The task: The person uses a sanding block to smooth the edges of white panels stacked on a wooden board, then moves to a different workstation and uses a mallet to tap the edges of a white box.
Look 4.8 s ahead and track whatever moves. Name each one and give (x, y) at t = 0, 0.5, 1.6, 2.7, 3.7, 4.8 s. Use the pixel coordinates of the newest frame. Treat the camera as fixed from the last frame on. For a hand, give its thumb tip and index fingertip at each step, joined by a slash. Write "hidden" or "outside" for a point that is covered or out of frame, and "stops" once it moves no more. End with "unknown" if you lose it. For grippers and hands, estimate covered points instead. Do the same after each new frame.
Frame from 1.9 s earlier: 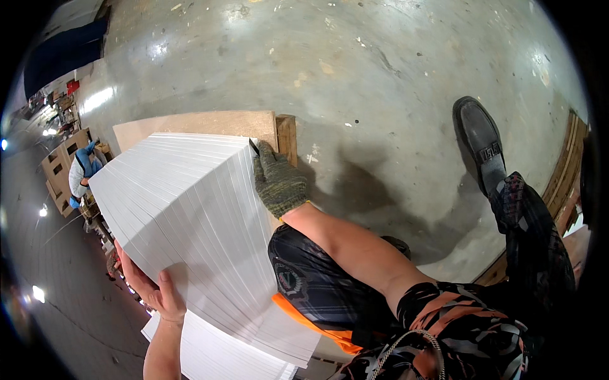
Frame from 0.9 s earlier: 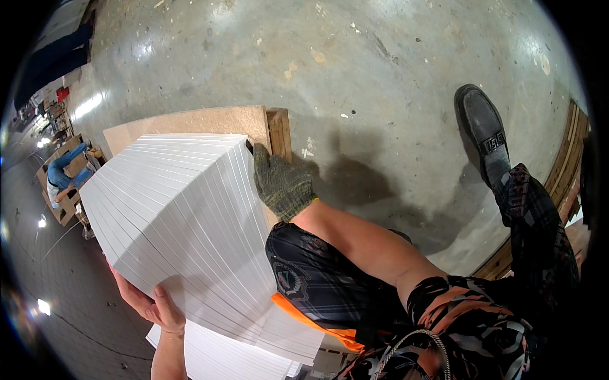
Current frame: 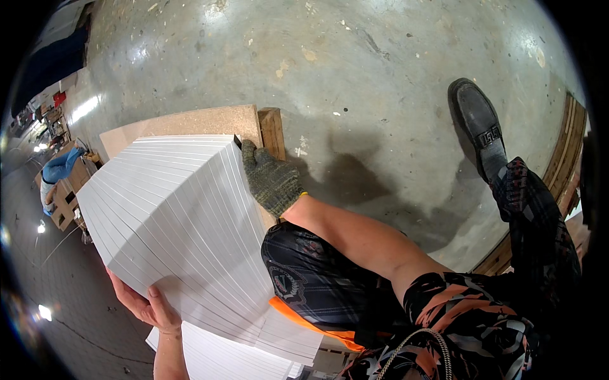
small flat dark metal scraper blade: (238, 143) (238, 142) (240, 139) (225, 157) (226, 155) (237, 142)
right hand: (255, 168)/(252, 146) (254, 168)/(250, 141) (259, 164)/(255, 136) (242, 176)/(226, 152) (241, 180)/(229, 152) (251, 155)/(236, 137)

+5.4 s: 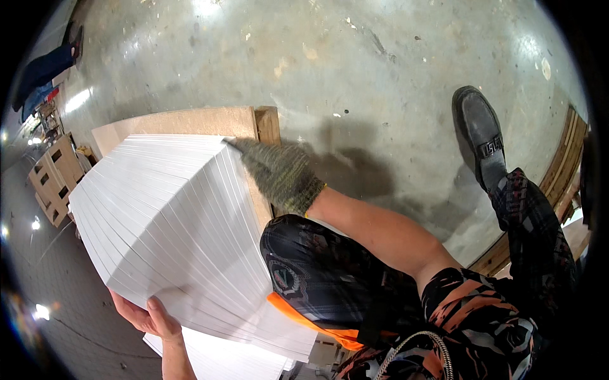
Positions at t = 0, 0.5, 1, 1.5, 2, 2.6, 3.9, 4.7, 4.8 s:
small flat dark metal scraper blade: (231, 145) (245, 143) (243, 139) (243, 140) (220, 152) (227, 133) (242, 135) (184, 214) (215, 152)
right hand: (247, 160)/(237, 141) (255, 164)/(246, 139) (251, 163)/(245, 135) (248, 165)/(246, 136) (225, 190)/(220, 154) (225, 165)/(215, 146) (245, 163)/(245, 132) (205, 229)/(191, 184) (209, 212)/(206, 167)

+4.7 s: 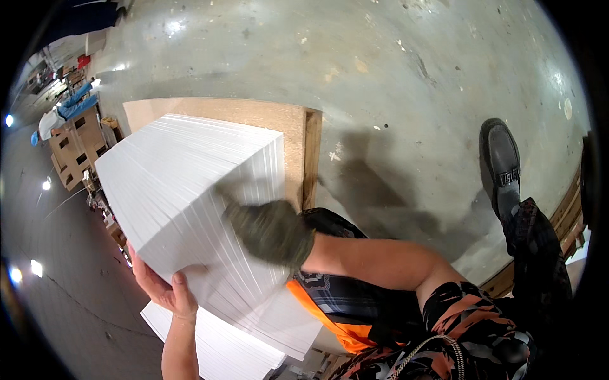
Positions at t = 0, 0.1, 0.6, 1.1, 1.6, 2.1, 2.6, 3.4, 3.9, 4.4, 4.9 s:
small flat dark metal scraper blade: (225, 197) (262, 143) (136, 276) (197, 177) (141, 296) (150, 285) (151, 289) (153, 283) (154, 282) (225, 306) (288, 142)
left hand: (175, 275)/(135, 249) (173, 276)/(135, 247) (151, 278)/(143, 248) (152, 281)/(141, 251) (143, 297)/(158, 271) (140, 283)/(158, 276) (147, 282)/(154, 274) (142, 279)/(151, 265) (142, 277)/(148, 262) (235, 297)/(237, 285) (173, 267)/(126, 252)
right hand: (241, 214)/(236, 169) (247, 199)/(251, 156) (187, 274)/(163, 251) (192, 255)/(179, 232) (165, 306)/(147, 287) (189, 307)/(160, 303) (163, 241)/(150, 210) (218, 168)/(221, 133) (260, 201)/(261, 165) (260, 301)/(238, 279) (292, 172)/(298, 142)

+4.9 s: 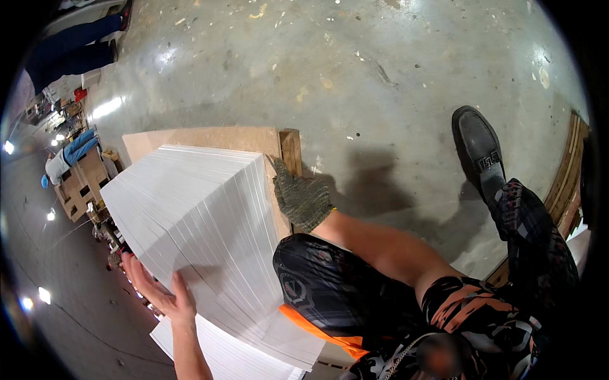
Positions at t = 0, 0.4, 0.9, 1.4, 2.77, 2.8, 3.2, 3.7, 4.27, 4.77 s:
small flat dark metal scraper blade: (273, 162) (269, 162) (265, 159) (266, 160) (269, 162) (268, 161) (267, 160) (288, 157) (271, 157) (266, 148)
left hand: (175, 277)/(133, 263) (171, 285)/(134, 264) stops
right hand: (280, 189)/(282, 161) (274, 187)/(277, 164) (269, 185)/(274, 159) (271, 187)/(276, 161) (286, 188)/(282, 162) (286, 187)/(281, 161) (285, 189)/(278, 164) (293, 179)/(292, 151) (275, 187)/(274, 161) (267, 180)/(266, 158)

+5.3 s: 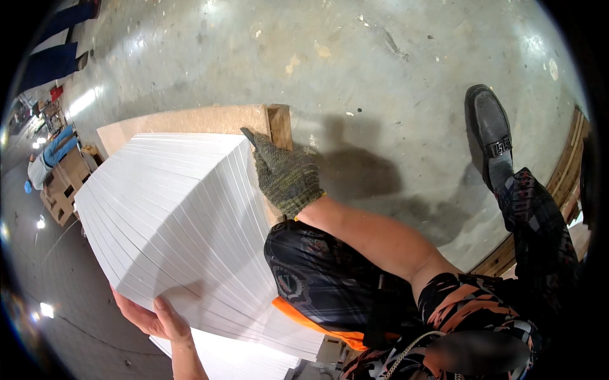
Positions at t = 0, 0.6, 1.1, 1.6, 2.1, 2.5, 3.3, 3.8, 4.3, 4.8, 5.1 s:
small flat dark metal scraper blade: (248, 136) (166, 252) (179, 239) (172, 233) (124, 324) (158, 318) (160, 315) (156, 318) (163, 315) (263, 301) (353, 115)
left hand: (154, 300)/(116, 284) (140, 310)/(118, 282) (139, 309)/(126, 281) (134, 312)/(133, 292) (136, 323)/(147, 301) (132, 317)/(154, 310) (128, 311)/(149, 312) (124, 314)/(146, 313) (129, 318)/(151, 313) (255, 300)/(248, 263) (241, 207)/(218, 179)
right hand: (256, 166)/(252, 138) (202, 247)/(182, 222) (171, 284)/(163, 258) (178, 284)/(167, 272) (151, 337)/(116, 325) (196, 327)/(166, 324) (212, 187)/(217, 143) (274, 218)/(260, 189) (301, 217)/(287, 196) (297, 304)/(272, 279) (355, 135)/(352, 114)

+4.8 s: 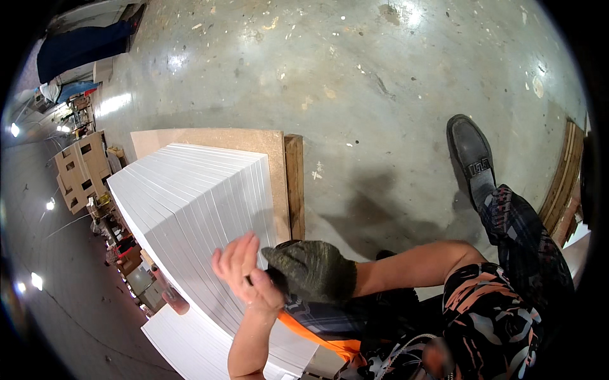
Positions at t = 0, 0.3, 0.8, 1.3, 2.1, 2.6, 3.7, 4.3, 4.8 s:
small flat dark metal scraper blade: (262, 277) (355, 146) (368, 124) (372, 121) (371, 122) (371, 122) (365, 126) (369, 122) (375, 120)
left hand: (256, 267)/(256, 241) (259, 205)/(245, 178) (258, 171)/(258, 169) (258, 171)/(258, 172) (264, 173)/(268, 174) (261, 175)/(265, 173) (268, 170)/(271, 172) (158, 230)/(154, 222) (170, 227)/(164, 222)
right hand: (291, 291)/(273, 264) (356, 162)/(355, 145) (382, 133)/(378, 121) (383, 133)/(380, 120) (383, 132)/(379, 119) (381, 130)/(379, 118) (376, 135)/(374, 122) (380, 131)/(378, 119) (385, 132)/(381, 117)

